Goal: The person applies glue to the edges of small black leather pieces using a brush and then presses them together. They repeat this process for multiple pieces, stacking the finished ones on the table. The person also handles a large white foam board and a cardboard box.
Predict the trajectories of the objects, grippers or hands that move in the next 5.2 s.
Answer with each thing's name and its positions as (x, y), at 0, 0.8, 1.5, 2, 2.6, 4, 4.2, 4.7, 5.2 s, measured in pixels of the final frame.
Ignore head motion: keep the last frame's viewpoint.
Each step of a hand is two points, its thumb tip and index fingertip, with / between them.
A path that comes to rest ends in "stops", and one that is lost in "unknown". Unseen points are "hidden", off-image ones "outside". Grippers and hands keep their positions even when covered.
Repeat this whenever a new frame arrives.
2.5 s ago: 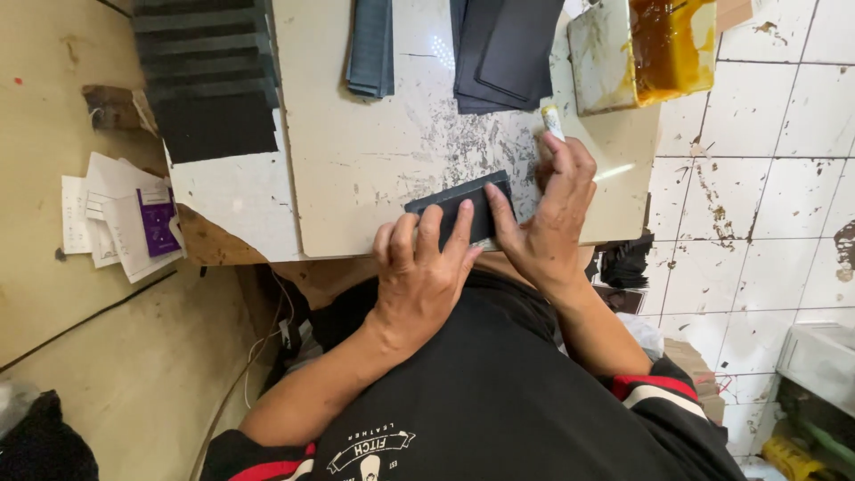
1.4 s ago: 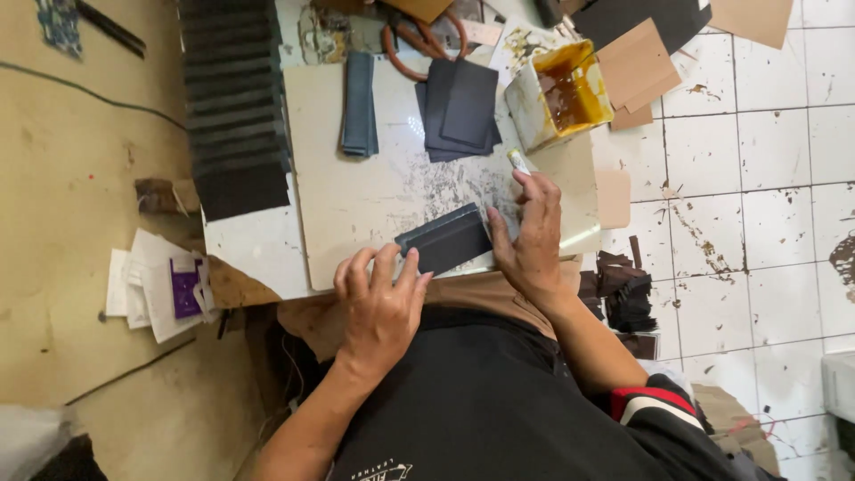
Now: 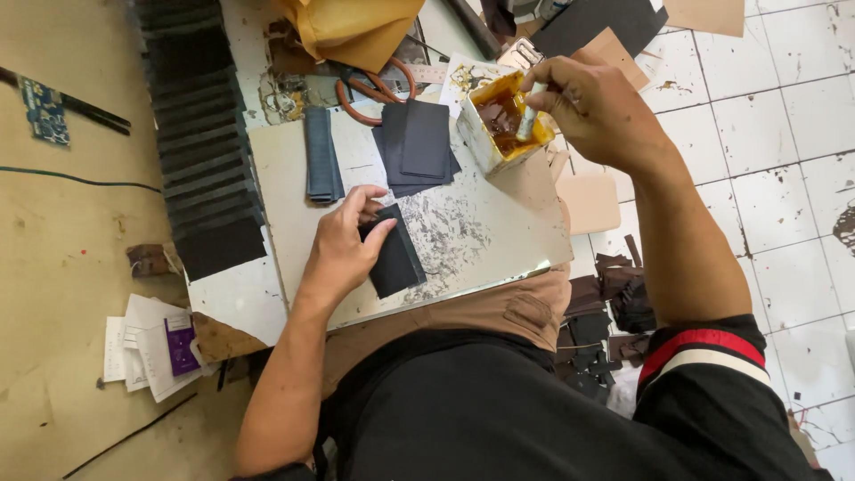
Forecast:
small white glue brush: (529, 115) (456, 211) (387, 200) (393, 217) (405, 243) (415, 263) (421, 279) (391, 212) (406, 254)
left hand: (389, 226)/(384, 196) (389, 246)/(369, 208) (387, 243)/(369, 206) (386, 243)/(370, 205) (388, 245)/(371, 207) stops
right hand: (535, 102)/(528, 89) (462, 197)/(453, 182) (387, 193)/(386, 190) (399, 212)/(389, 203) (411, 239)/(400, 227) (421, 261)/(413, 252) (430, 275)/(416, 270) (402, 205)/(390, 201) (417, 253)/(405, 243)

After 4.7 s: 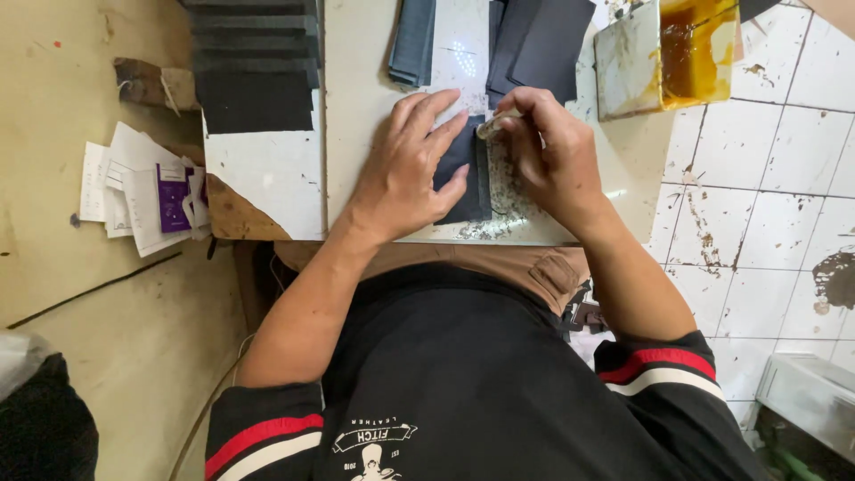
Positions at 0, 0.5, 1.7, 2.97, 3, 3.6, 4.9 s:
small white glue brush: (496, 124) (490, 182) (491, 144) (551, 130) (548, 128) (496, 126) (490, 133)
black leather panel with attached strip: (462, 170) (463, 170) (461, 172) (422, 151) (413, 142) outside outside
left hand: (463, 167)/(464, 111) (462, 165)/(464, 116) (460, 166)/(462, 114) (420, 130)/(410, 92) (403, 116)/(396, 90) outside outside
right hand: (511, 121)/(504, 109) (502, 185)/(496, 168) (507, 138)/(499, 125) (572, 142)/(575, 132) (568, 143)/(572, 131) (502, 152)/(503, 134) (490, 165)/(498, 144)

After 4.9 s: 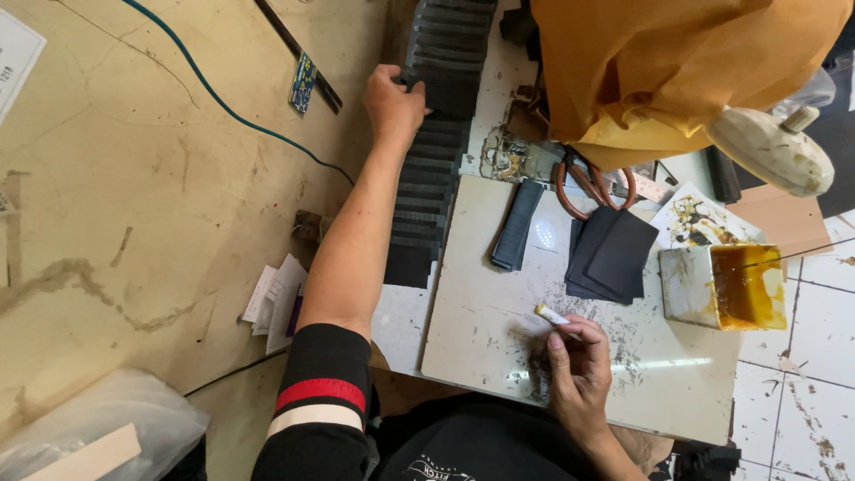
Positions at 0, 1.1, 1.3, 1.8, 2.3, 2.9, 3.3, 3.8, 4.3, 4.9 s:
small white glue brush: (554, 318) (553, 317) (553, 317) (554, 317) (554, 312) (600, 326) (593, 323) (600, 326) stops
left hand: (420, 86)/(399, 73) (421, 92)/(378, 59) (419, 92)/(381, 61) (423, 86)/(375, 58) (490, 234)/(477, 243) (560, 365)/(549, 338) (566, 404)/(555, 369) (538, 317)/(520, 327) (512, 243)/(497, 250) (517, 241)/(500, 243)
right hand: (552, 343)/(559, 328) (551, 341)/(558, 326) (551, 342)/(559, 327) (552, 341)/(559, 326) (552, 330)/(561, 321) (597, 345)/(609, 334) (588, 342)/(603, 332) (593, 343)/(607, 334) stops

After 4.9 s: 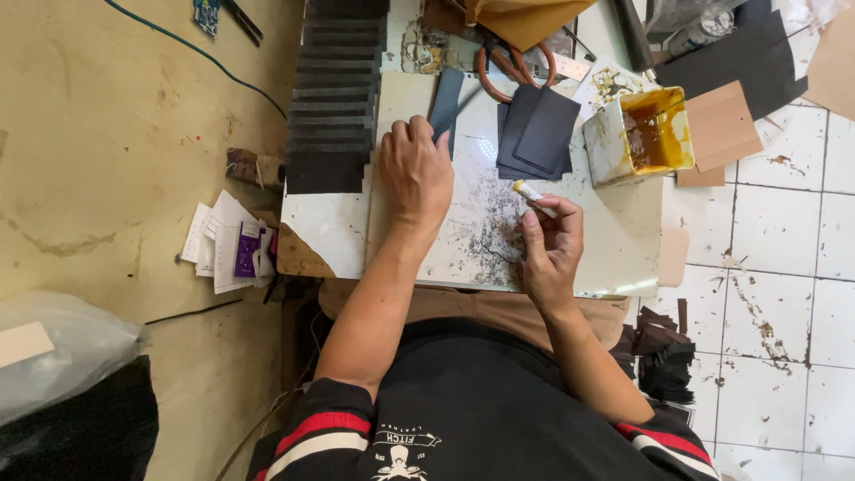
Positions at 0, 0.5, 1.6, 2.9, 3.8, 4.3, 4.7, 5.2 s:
small white glue brush: (532, 196) (591, 168) (551, 194) (600, 202) (661, 139) (668, 159) (626, 178) (504, 188)
narrow dark gray strip: (445, 112) (486, 198) (477, 216) (487, 230) (495, 230) (489, 232) (485, 227) (477, 227)
left hand: (445, 133)/(428, 135) (475, 218)/(472, 226) (469, 183)/(461, 202) (479, 192)/(485, 191) (479, 254)/(488, 189) (476, 254)/(480, 188) (471, 247)/(473, 181) (467, 252)/(466, 182)
right hand: (528, 214)/(539, 204) (548, 205)/(598, 177) (507, 233)/(558, 204) (603, 215)/(615, 199) (672, 138)/(664, 135) (679, 154)/(672, 139) (639, 173)/(645, 141) (508, 182)/(507, 169)

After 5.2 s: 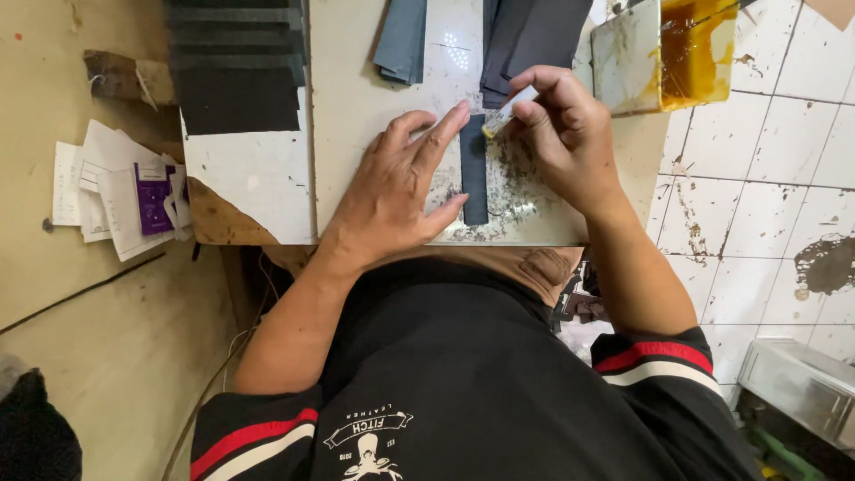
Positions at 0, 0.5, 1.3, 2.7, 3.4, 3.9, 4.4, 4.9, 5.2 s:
small white glue brush: (509, 112) (502, 113) (499, 112) (493, 189) (748, 70) (710, 51) (596, 144) (498, 109) (498, 120)
right hand: (515, 104)/(515, 84) (511, 106)/(507, 87) (511, 108)/(505, 89) (507, 192)/(499, 176) (761, 60)/(781, 44) (725, 40)/(720, 31) (609, 129)/(613, 106) (511, 103)/(505, 84) (507, 112)/(503, 100)

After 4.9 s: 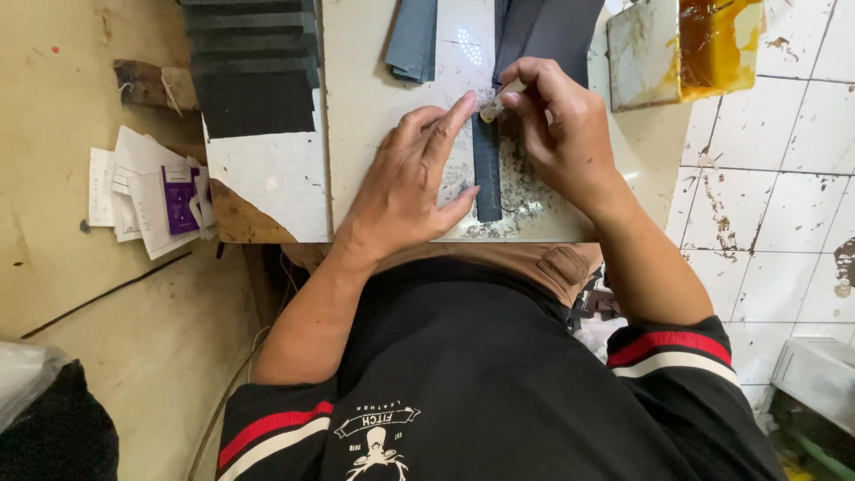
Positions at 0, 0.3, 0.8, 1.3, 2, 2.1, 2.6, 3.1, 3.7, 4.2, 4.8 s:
small white glue brush: (500, 103) (499, 114) (501, 194) (508, 215) (514, 201) (532, 206) (633, 134) (637, 126) (677, 152) (577, 165) (566, 141)
narrow dark gray strip: (486, 167) (487, 165) (490, 169) (489, 172) (488, 175) (490, 168) (492, 210) (494, 182) stops
black rectangular leather panel: (562, 33) (562, 33) (562, 33) (562, 33) (562, 33) (562, 33) (562, 33) (562, 33) (575, 165) (497, 226) (482, 191)
left hand: (473, 188)/(467, 97) (471, 186)/(467, 96) (463, 156)/(465, 94) (474, 142)/(479, 112) (469, 144)/(471, 136) (471, 142)/(469, 139) (522, 181)/(524, 179) (526, 97)/(559, 91) (545, 157)/(569, 152) (456, 232)/(448, 244) (451, 204)/(431, 225)
right hand: (512, 96)/(505, 78) (508, 106)/(504, 93) (504, 191)/(503, 179) (515, 213)/(510, 202) (531, 199)/(526, 186) (545, 203)/(549, 185) (662, 145)/(663, 139) (642, 152)/(645, 137) (579, 205)/(681, 164) (522, 217)/(587, 177) (525, 188)/(573, 152)

